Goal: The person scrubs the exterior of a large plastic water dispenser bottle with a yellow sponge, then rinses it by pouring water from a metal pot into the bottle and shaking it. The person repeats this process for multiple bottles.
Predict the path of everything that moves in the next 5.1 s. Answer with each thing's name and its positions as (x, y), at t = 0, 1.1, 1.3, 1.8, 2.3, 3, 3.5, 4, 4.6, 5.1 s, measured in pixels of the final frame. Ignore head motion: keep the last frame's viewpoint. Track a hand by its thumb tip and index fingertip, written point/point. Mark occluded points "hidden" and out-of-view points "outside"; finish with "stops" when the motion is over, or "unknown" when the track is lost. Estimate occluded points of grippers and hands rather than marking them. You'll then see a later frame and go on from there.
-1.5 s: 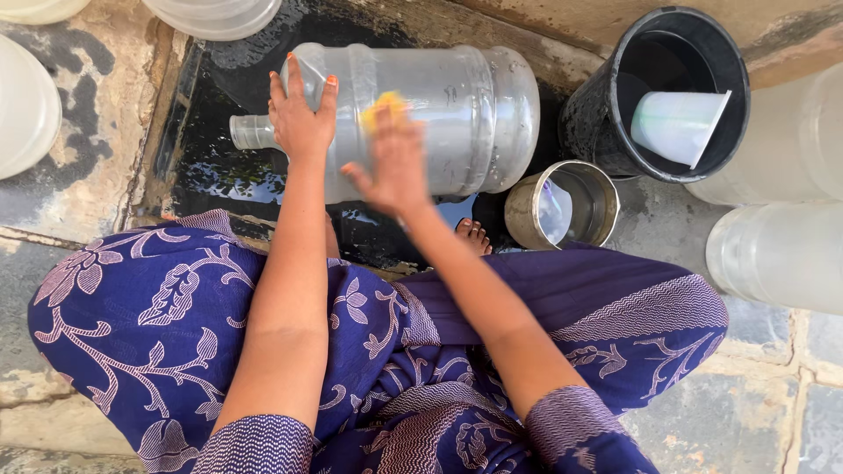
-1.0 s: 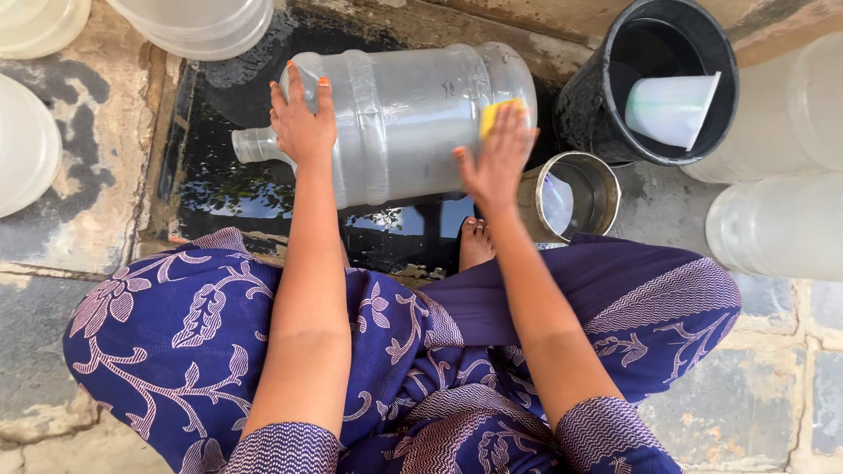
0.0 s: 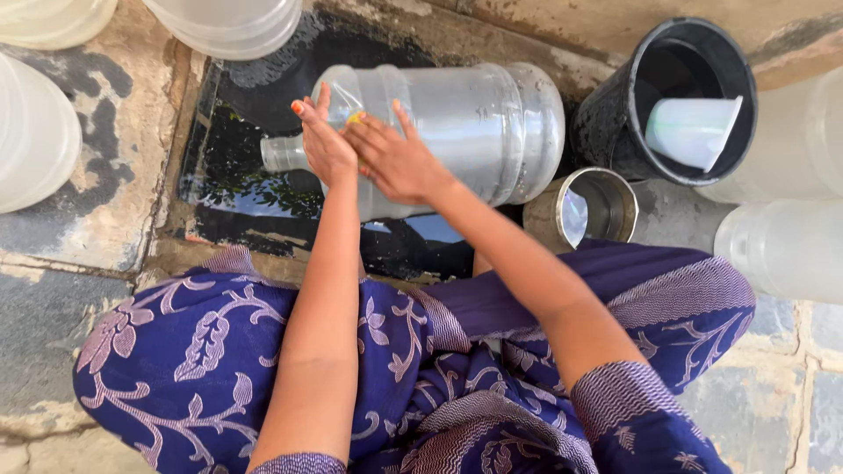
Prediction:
large clear plastic water bottle: (432, 140) (430, 126) (426, 133) (428, 132) (423, 133) (481, 124) (498, 143) (496, 151) (494, 110) (487, 104)
yellow sponge: (356, 120) (569, 152) (561, 136) (395, 122) (540, 110) (524, 130) (500, 93) (508, 17) (413, 48) (450, 87)
left hand: (299, 103)/(322, 83) (298, 128)/(297, 105) (327, 113)/(293, 108) (345, 99)/(287, 99) (242, 134)/(210, 177) (353, 36)/(314, 24) (469, 84)/(440, 63) (506, 187)/(528, 104) (534, 125)/(499, 59) (552, 93)/(507, 50)
right hand: (361, 166)/(346, 130) (549, 137)/(548, 146) (544, 121)/(553, 139) (364, 186)/(388, 131) (504, 125)/(542, 95) (472, 195)/(508, 119) (443, 178)/(484, 89) (509, 68)/(481, 18) (366, 163)/(411, 94) (384, 226)/(397, 160)

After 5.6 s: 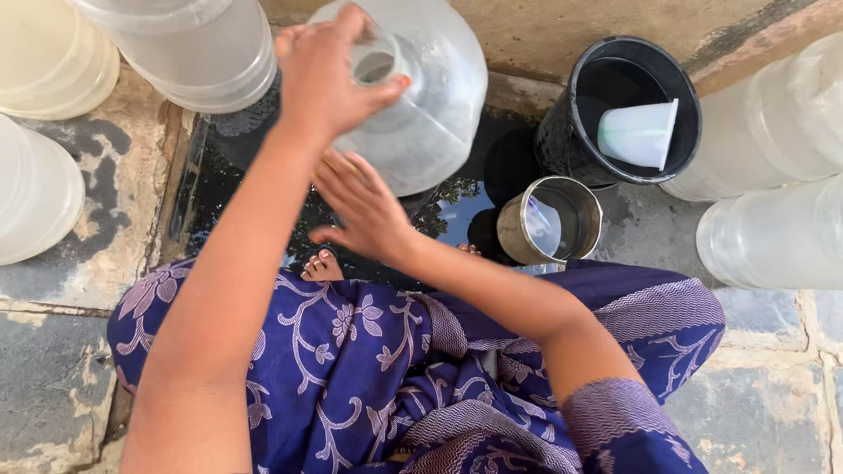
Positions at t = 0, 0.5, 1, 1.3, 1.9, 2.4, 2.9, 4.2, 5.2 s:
large clear plastic water bottle: (395, 95) (377, 92) (383, 100) (383, 111) (344, 126) (349, 116) (340, 121) (367, 124) (384, 124)
yellow sponge: (419, 117) (453, 142) (442, 158) (484, 113) (457, 184) (453, 107) (486, 159) hidden (484, 234)
left hand: (403, 83)/(371, 38) (355, 57)/(330, 21) (347, 63)/(330, 25) (345, 90)/(340, 51) (264, 78)/(257, 50) (227, 53)/(217, 41) (225, 67)/(223, 50) (283, 58)/(249, 19) (278, 55)/(233, 16)
right hand: (309, 235)/(311, 161) (407, 204)/(445, 138) (380, 219)/(430, 157) (445, 162)/(469, 122) (502, 172)/(453, 171) (426, 139)/(436, 115) (478, 165)/(477, 157) (510, 169)/(482, 155) (563, 153)/(545, 139)

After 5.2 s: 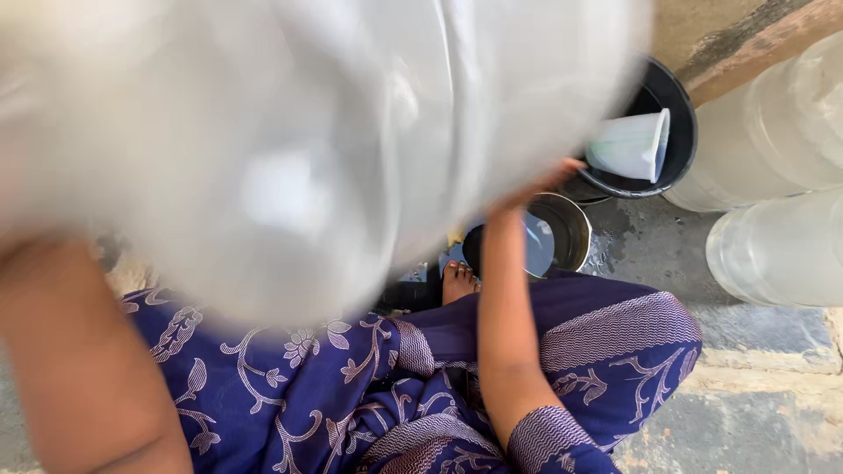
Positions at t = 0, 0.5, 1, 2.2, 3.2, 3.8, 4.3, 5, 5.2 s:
large clear plastic water bottle: (329, 138) (358, 128) (422, 117) (453, 158) (420, 161) (411, 162) (445, 158) (439, 163) (416, 170)
left hand: (184, 83)/(138, 45) (79, 71)/(102, 62) (128, 59)/(170, 53) unknown
right hand: (533, 150)/(518, 135) (530, 94)/(548, 112) (788, 91)/(793, 98) (752, 154)/(701, 107) (678, 149)/(639, 117) (669, 162)/(637, 122) (770, 179)/(722, 114) (728, 155)/(687, 106) (672, 141)/(626, 113)

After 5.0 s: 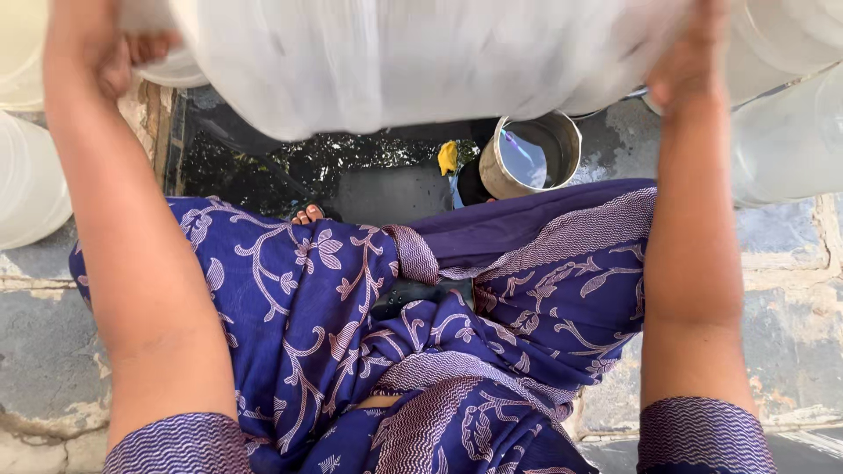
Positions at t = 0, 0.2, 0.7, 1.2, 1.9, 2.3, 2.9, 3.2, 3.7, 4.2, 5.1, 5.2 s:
large clear plastic water bottle: (421, 55) (402, 72) (405, 44) (416, 14) (414, 30) (400, 45) (398, 56) (432, 34) (422, 35) (416, 54) (411, 71) (411, 71)
left hand: outside (178, 7)/(142, 21) outside outside outside outside outside/(150, 22) outside outside/(163, 9) outside/(171, 15) (190, 29)/(183, 51) (189, 31)/(180, 53)
right hand: outside outside (675, 12)/outside (705, 33)/outside (684, 39)/outside (661, 11)/outside (634, 21)/(600, 12) (694, 14)/outside (653, 15)/outside (652, 5)/outside (631, 7)/(597, 6) (627, 7)/(590, 14)

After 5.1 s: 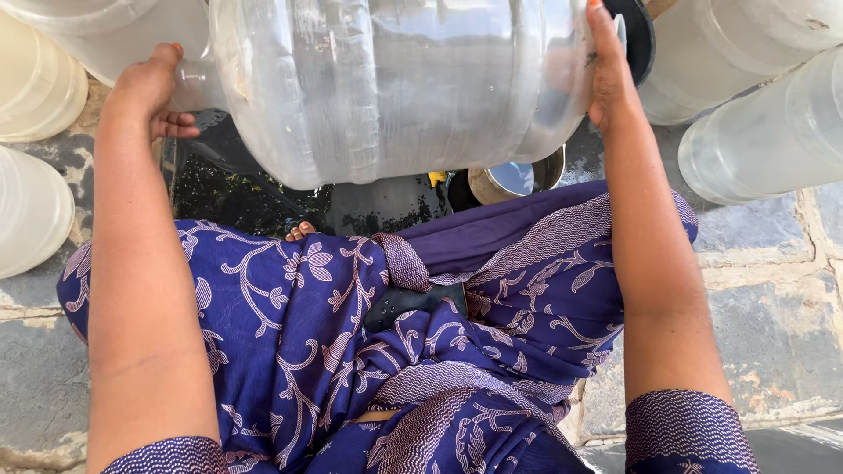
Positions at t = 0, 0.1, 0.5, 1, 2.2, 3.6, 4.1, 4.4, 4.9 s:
large clear plastic water bottle: (393, 82) (393, 82) (391, 78) (394, 74) (390, 75) (408, 80) (409, 90) (403, 92) (402, 65)
left hand: (174, 49)/(169, 71) (174, 52)/(165, 74) (179, 59)/(183, 90) (186, 63)/(188, 102) (162, 43)/(167, 61) (178, 56)/(186, 79) (188, 67)/(200, 97) (188, 64)/(201, 99) (171, 42)/(177, 65)
right hand: (600, 13)/(569, 13) (596, 14)/(563, 20) (590, 11)/(559, 24) (584, 5)/(555, 21) (592, 11)/(556, 18) (607, 1)/(565, 14) (596, 7)/(561, 24) (588, 15)/(561, 24) outside/(562, 14)

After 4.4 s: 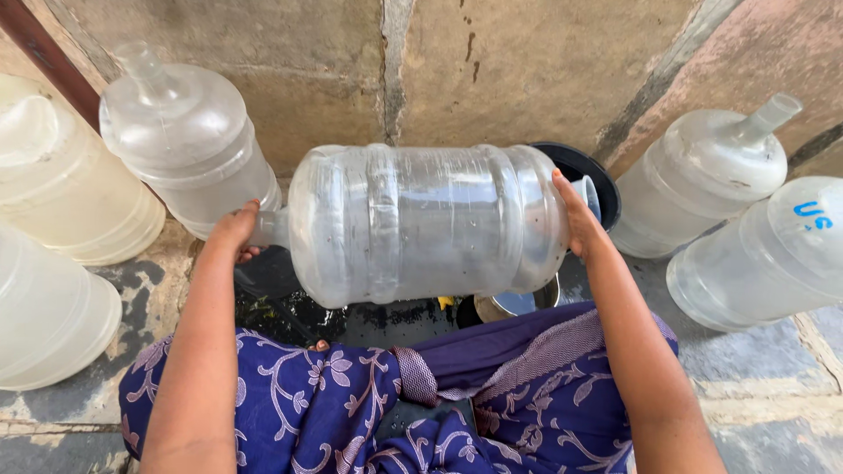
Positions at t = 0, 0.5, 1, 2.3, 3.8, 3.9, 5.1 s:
large clear plastic water bottle: (419, 224) (418, 205) (424, 180) (406, 203) (407, 205) (403, 203) (396, 196)
left hand: (255, 201)/(257, 226) (247, 187)/(245, 202) (229, 165)/(236, 172) (221, 173)/(227, 177) (241, 174)/(245, 183) (234, 171)/(240, 178) (228, 169)/(216, 181)
right hand: (559, 175)/(541, 179) (563, 166)/(541, 172) (602, 166)/(575, 144) (567, 166)/(545, 153) (568, 169)/(544, 166) (567, 168)/(544, 162) (566, 164)/(537, 155)

